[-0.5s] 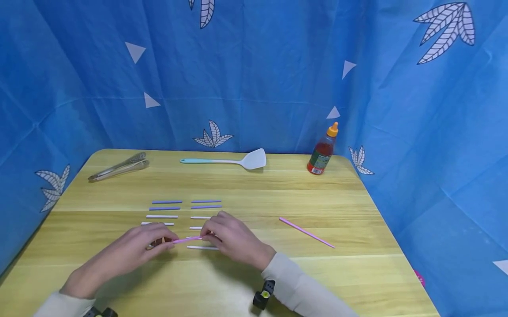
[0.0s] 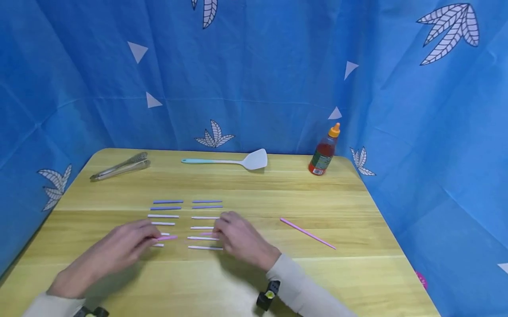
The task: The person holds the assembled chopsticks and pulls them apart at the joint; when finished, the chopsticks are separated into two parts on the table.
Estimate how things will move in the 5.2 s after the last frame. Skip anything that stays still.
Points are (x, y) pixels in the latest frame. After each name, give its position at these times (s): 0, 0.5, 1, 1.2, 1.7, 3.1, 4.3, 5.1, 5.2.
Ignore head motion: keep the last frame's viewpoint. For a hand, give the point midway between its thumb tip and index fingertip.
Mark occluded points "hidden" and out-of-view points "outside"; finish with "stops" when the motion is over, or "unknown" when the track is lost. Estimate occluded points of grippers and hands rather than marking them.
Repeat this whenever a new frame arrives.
pink chopstick handle half: (157, 244) (140, 247) (146, 256) stops
pink chopstick tip half: (212, 242) (221, 246) (206, 263) stops
pink chopstick handle half: (294, 226) (294, 226) (294, 226) (294, 226) (294, 226) (258, 219) (198, 237) (193, 238) (177, 234)
pink chopstick tip half: (321, 241) (321, 241) (321, 241) (321, 241) (321, 241) hidden (226, 238) (223, 239) (240, 231)

